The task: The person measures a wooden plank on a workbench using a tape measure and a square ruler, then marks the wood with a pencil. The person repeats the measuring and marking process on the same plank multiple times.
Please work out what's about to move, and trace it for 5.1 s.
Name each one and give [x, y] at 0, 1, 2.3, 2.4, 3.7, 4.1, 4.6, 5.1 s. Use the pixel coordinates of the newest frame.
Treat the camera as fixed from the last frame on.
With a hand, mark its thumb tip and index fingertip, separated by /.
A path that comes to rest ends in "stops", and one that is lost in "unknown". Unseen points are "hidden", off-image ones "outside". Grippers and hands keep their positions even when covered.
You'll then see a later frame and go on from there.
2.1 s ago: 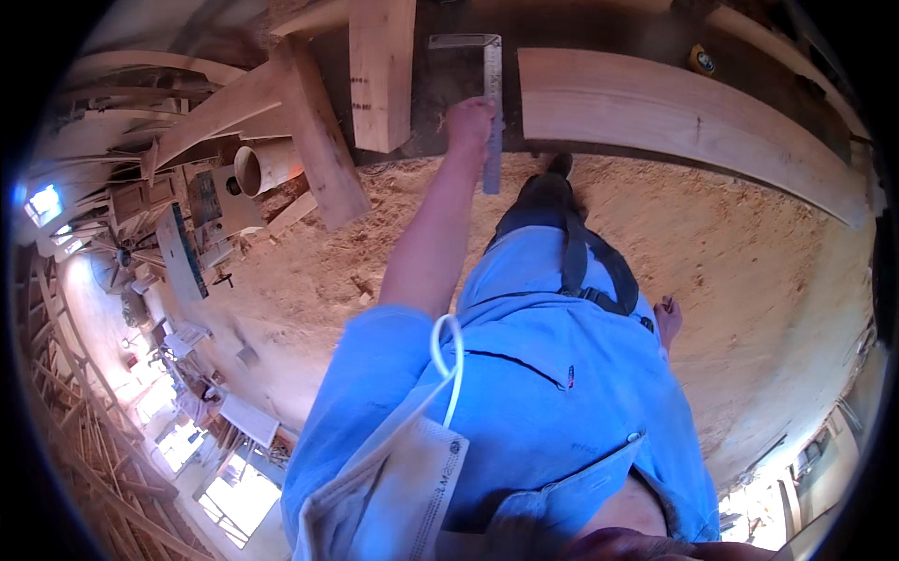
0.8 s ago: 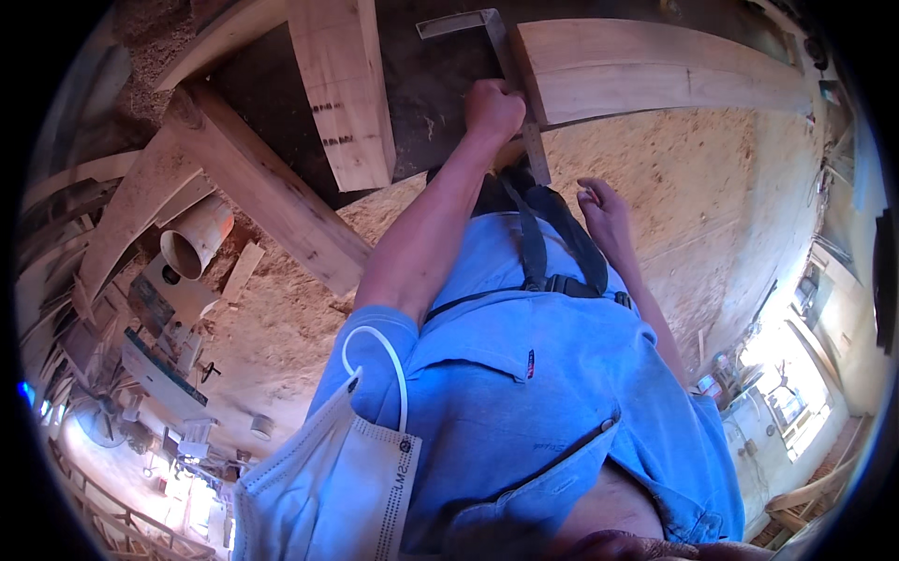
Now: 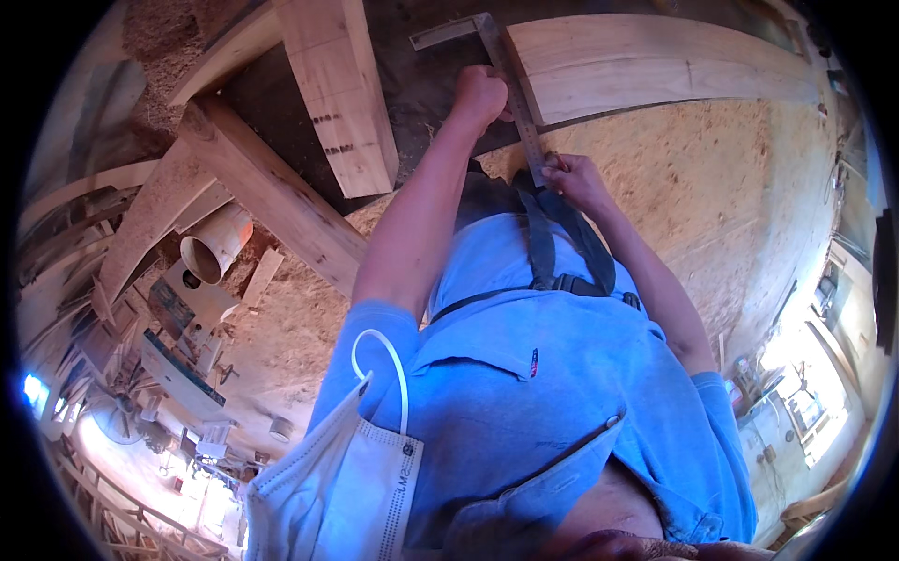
metal square ruler: [510, 79] [510, 80] [613, 66] [614, 64] [619, 61] stops
red pencil: [560, 164] [558, 154] [634, 152] [638, 152] [725, 131] [709, 119] [686, 69] [684, 74]
left hand: [505, 80]/[513, 84] [508, 81]/[512, 88] [558, 24]/outside [560, 24]/outside [580, 26]/[564, 5] stops
right hand: [543, 172]/[546, 178] [540, 166]/[546, 173] [618, 159]/[613, 155] [620, 157]/[615, 154] [743, 129]/[716, 117] [708, 110]/[694, 109] [693, 72]/[680, 58] [688, 77]/[674, 66]

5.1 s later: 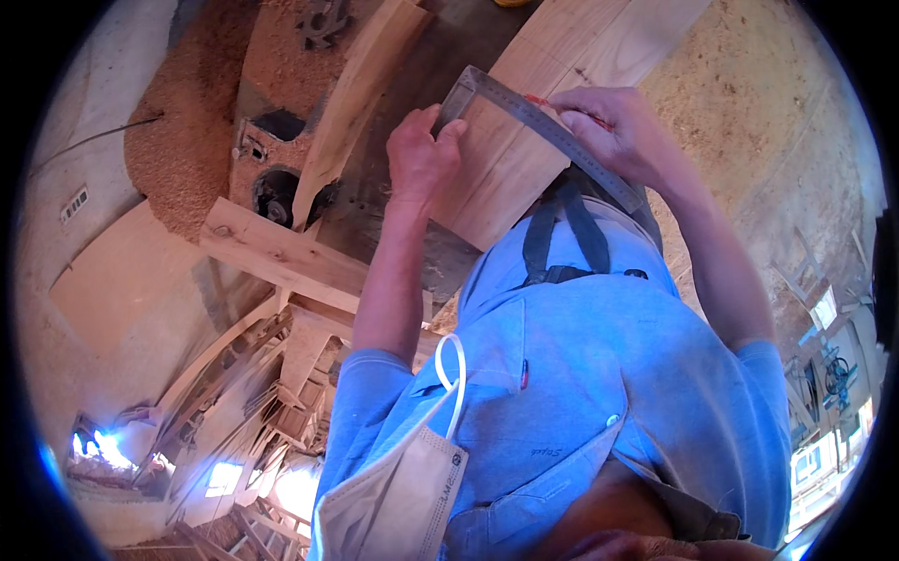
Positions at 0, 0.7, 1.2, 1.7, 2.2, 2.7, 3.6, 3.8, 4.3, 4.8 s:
metal square ruler: [528, 112] [526, 112] [525, 111] [515, 132] [498, 149] [498, 142] [501, 144] [500, 144] [499, 143] [512, 123]
red pencil: [569, 111] [595, 99] [566, 113] [628, 190] [605, 209] [596, 220] [574, 190] [574, 185] [593, 201] [626, 194]
left hand: [458, 124]/[441, 110] [459, 123]/[441, 111] [459, 123]/[438, 108] [444, 140]/[433, 128] [433, 161]/[416, 145] [436, 158]/[421, 143] [438, 159]/[422, 146] [437, 159]/[423, 149] [429, 159]/[419, 147] [444, 136]/[433, 127]
right hand: [570, 119]/[555, 105] [594, 113]/[587, 102] [565, 118]/[565, 112] [638, 206]/[625, 188] [608, 227]/[601, 202] [596, 235]/[588, 210] [586, 197]/[577, 184] [589, 202]/[577, 186] [608, 212]/[604, 205] [627, 205]/[620, 187]

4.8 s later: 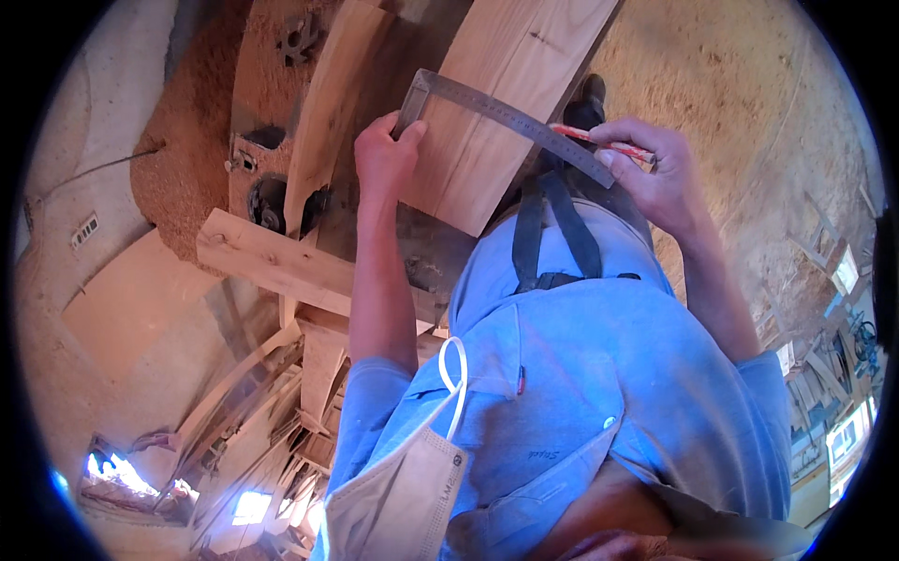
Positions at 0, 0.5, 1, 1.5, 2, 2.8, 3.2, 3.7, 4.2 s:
metal square ruler: [486, 105] [515, 52] stops
red pencil: [604, 143] [639, 132] [633, 102] [595, 63] [515, 12] [565, 34] [546, 9] [630, 74] [559, 21]
left hand: [421, 127]/[410, 121] [446, 72]/[438, 67] [449, 75]/[434, 69] [451, 79]/[429, 70] [447, 79]/[426, 70] [444, 77]/[434, 73] stops
right hand: [607, 154]/[595, 137] [638, 144]/[627, 129] [632, 116]/[625, 107] [600, 68]/[586, 53] [520, 16]/[503, 10] [580, 37]/[570, 40] [551, 11]/[535, 9] [635, 79]/[621, 77] [562, 24]/[543, 11]

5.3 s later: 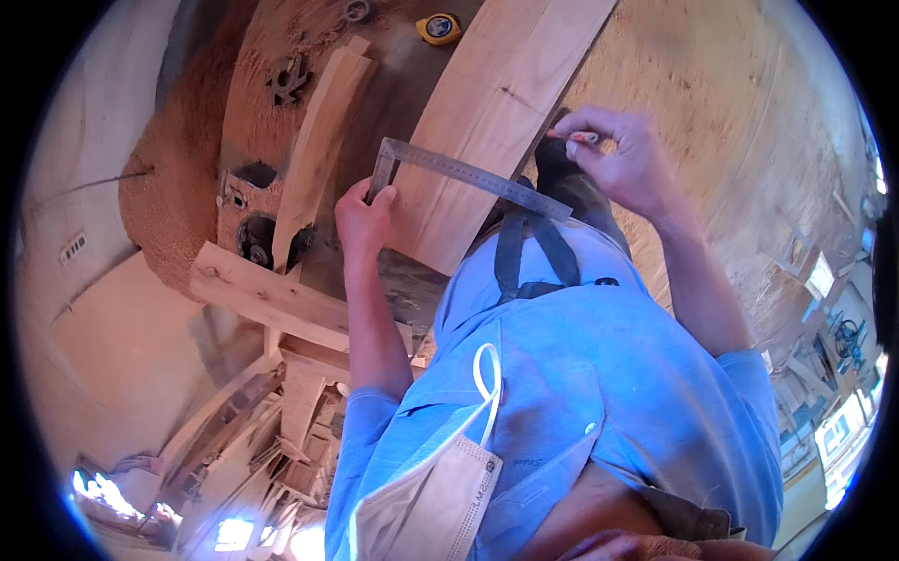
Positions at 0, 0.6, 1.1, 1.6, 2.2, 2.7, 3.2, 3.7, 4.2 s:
metal square ruler: [449, 167] [400, 138] [378, 155] [374, 170] stops
red pencil: [575, 136] [602, 204] [639, 156] [712, 130] [720, 70] outside hidden hidden hidden
yellow tape measure: [438, 28] [438, 28] [438, 28] [438, 28] [432, 20] [428, 14] outside outside outside
left hand: [389, 191]/[382, 183] [363, 204]/[362, 205] [357, 215]/[336, 223] [436, 84]/[408, 81] [453, 25]/[418, 22] [438, 24]/[406, 14] outside outside outside
right hand: [574, 141]/[562, 131] [596, 208]/[590, 199] [637, 159]/[630, 152] [708, 133]/[702, 123] [715, 73]/[708, 63] outside outside unknown

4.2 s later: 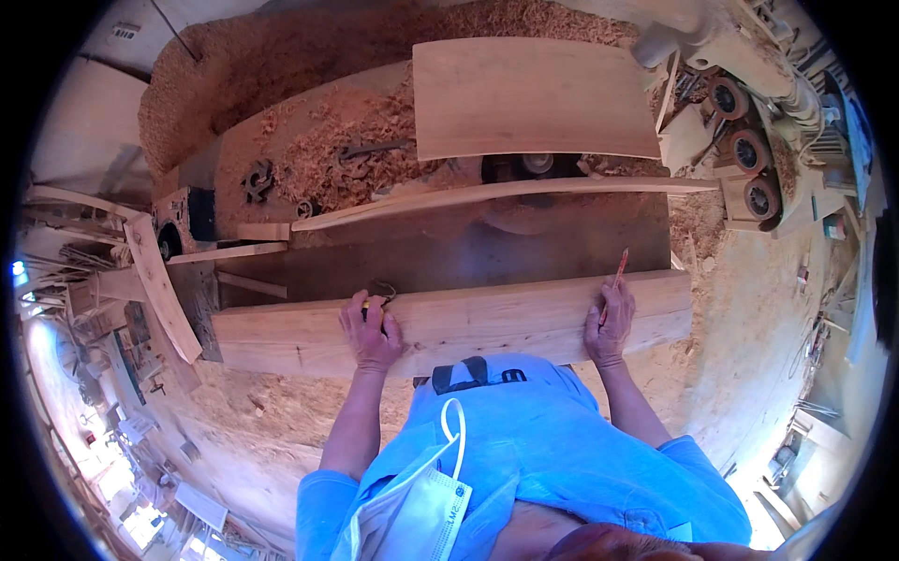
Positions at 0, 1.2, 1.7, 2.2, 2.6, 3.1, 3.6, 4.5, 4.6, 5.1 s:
red pencil: [614, 285] [615, 286] [616, 285] [614, 285] [615, 285] [614, 285] [615, 285] [619, 277] [620, 289] [447, 331]
yellow tape measure: [369, 303] [368, 306] [368, 302] [369, 303] [369, 303] [368, 304] [368, 304] [370, 304] [370, 304] [396, 364]
left hand: [389, 316]/[381, 299] [388, 316]/[381, 299] [389, 316]/[382, 299] [388, 316]/[380, 299] [388, 316]/[380, 300] [388, 316]/[380, 299] [387, 316]/[379, 299] [394, 311]/[385, 291] [396, 307]/[385, 287] [422, 355]/[396, 332]
right hand: [597, 310]/[605, 287] [599, 309]/[606, 288] [599, 310]/[606, 288] [597, 310]/[605, 286] [597, 309]/[606, 287] [597, 309]/[604, 288] [598, 309]/[605, 287] [600, 299]/[602, 274] [604, 295]/[611, 270] [443, 343]/[441, 310]

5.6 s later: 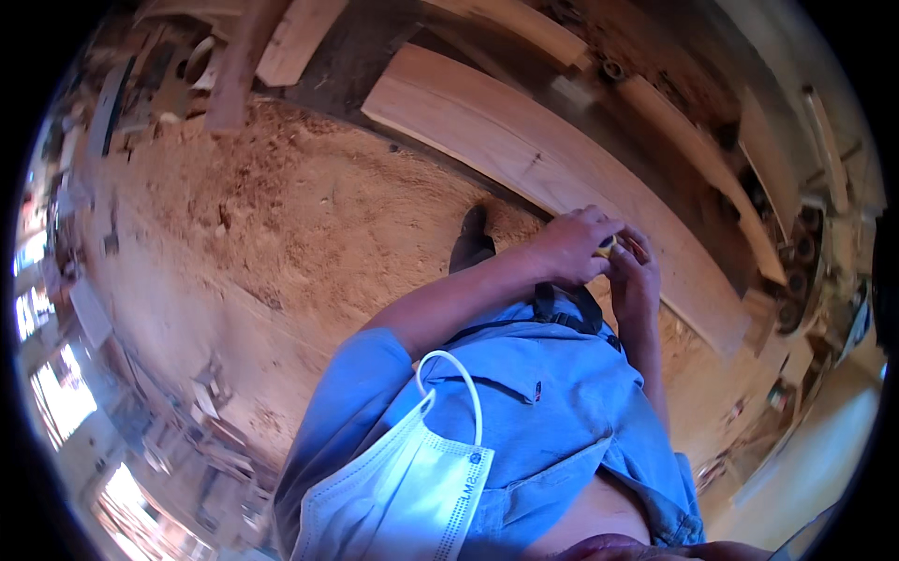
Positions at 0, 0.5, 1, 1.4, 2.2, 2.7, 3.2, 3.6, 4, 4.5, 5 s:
red pencil: [631, 248] [631, 311] [614, 361] hidden hidden hidden [645, 370] [603, 350] [609, 346] [635, 347] hidden
yellow tape measure: [605, 247] [590, 319] [604, 351] [617, 355] [592, 334] [556, 301] [528, 304] [545, 297] [523, 278] [513, 238] [546, 203]
left hand: [610, 264]/[621, 224] [603, 297]/[607, 296] [609, 360]/[623, 333] [616, 371]/[628, 334] [593, 355]/[592, 330] [527, 286]/[524, 273] [513, 295]/[505, 286] [546, 299]/[536, 290] [526, 279]/[510, 268] [516, 241]/[498, 226] [562, 216]/[544, 206]
right hand: [619, 248]/[621, 227] [627, 314]/[629, 298] [612, 360]/[602, 348] [612, 367]/[610, 358] [600, 344]/[599, 340] [661, 360]/[656, 360] [677, 366]/[669, 362] [623, 321]/[615, 321] [635, 320]/[628, 323] [665, 326]/[658, 324] [631, 308]/[627, 299]

